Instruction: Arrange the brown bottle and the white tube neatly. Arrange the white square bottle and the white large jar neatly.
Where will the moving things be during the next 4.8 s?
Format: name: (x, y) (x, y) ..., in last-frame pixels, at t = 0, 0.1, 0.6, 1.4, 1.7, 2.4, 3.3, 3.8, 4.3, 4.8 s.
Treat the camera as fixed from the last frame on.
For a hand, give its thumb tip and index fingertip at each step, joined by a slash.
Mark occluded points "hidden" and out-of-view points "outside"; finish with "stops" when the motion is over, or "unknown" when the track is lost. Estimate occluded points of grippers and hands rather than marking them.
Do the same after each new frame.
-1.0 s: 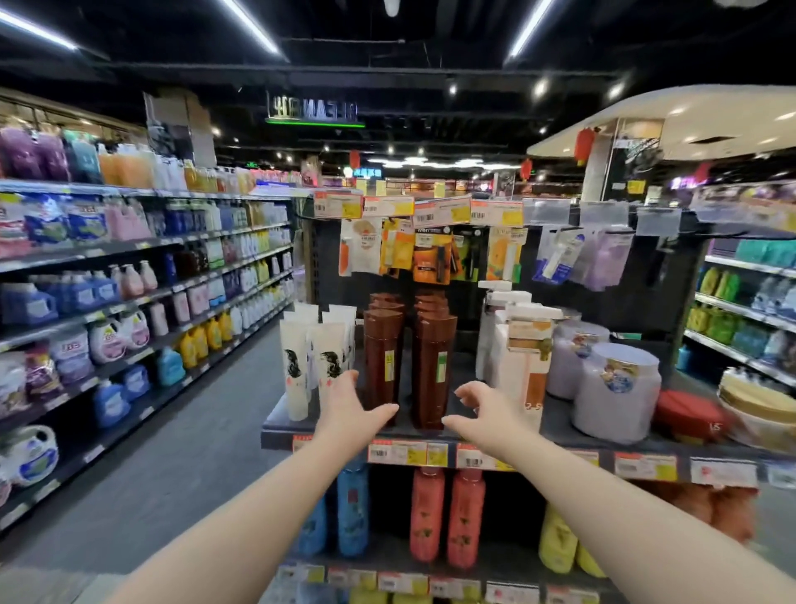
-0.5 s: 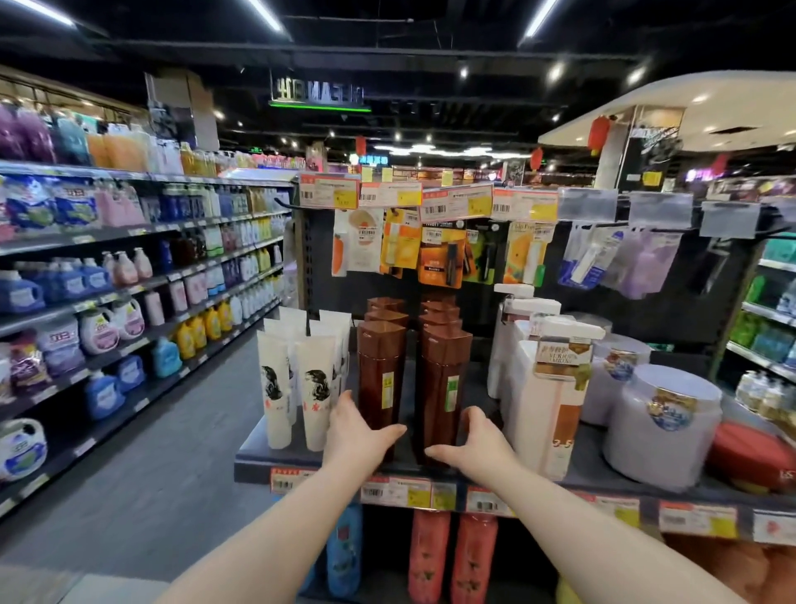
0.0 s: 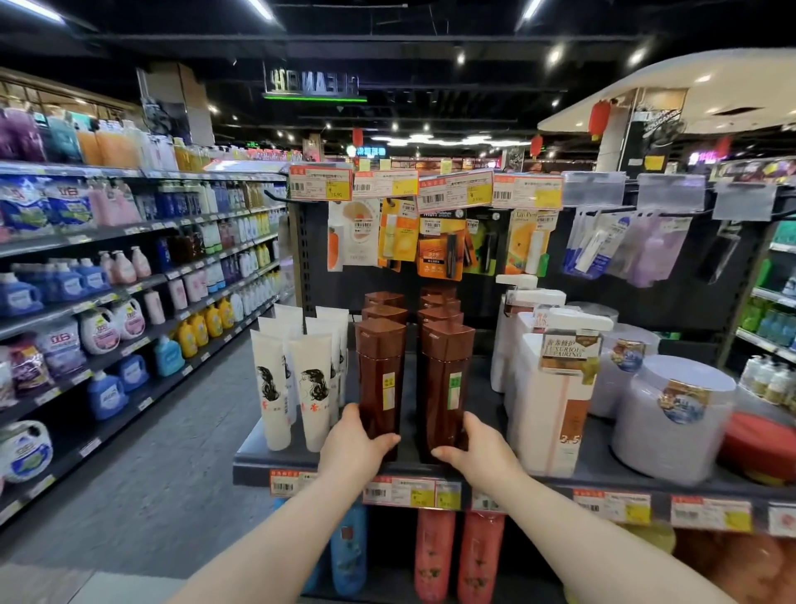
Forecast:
left hand: (396, 429)/(364, 405) (401, 432)/(371, 406) (406, 441)/(368, 405) (292, 433)/(256, 394) (292, 436)/(271, 402) (287, 431)/(276, 412) (414, 427)/(411, 446) (595, 452)/(538, 413) (591, 409)/(504, 363) (593, 422)/(534, 378)
right hand: (431, 447)/(446, 421) (431, 447)/(445, 420) (434, 453)/(457, 421) (299, 453)/(327, 417) (305, 437)/(334, 418) (305, 435)/(331, 421) (455, 440)/(456, 443) (716, 469)/(719, 474) (700, 425)/(721, 381) (678, 415)/(686, 364)

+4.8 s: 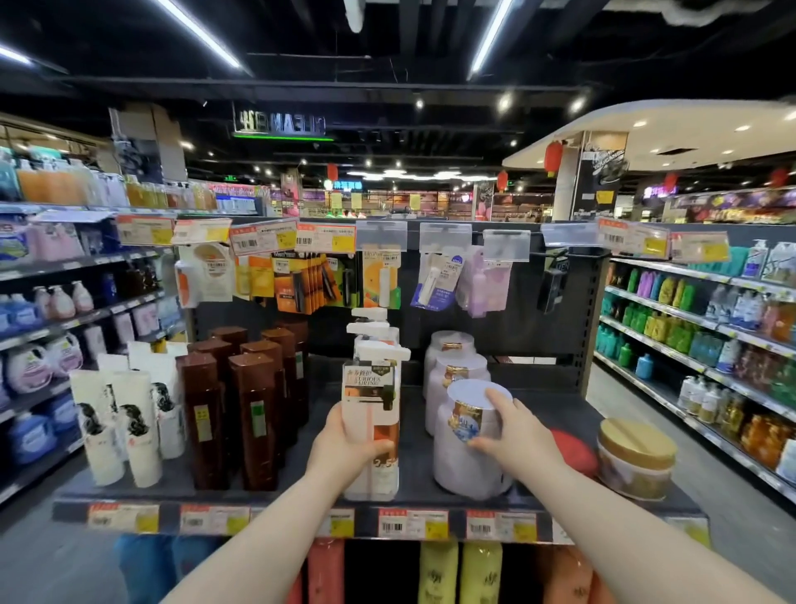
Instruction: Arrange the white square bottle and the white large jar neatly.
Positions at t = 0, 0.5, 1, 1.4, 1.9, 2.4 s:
left hand: (391, 443)/(356, 404) (388, 447)/(351, 404) (384, 449)/(352, 405) (382, 448)/(350, 407) (366, 447)/(347, 454) (471, 446)/(471, 382)
right hand: (467, 434)/(487, 386) (470, 435)/(487, 385) (471, 437)/(487, 385) (472, 436)/(488, 385) (503, 454)/(520, 385) (568, 478)/(561, 466)

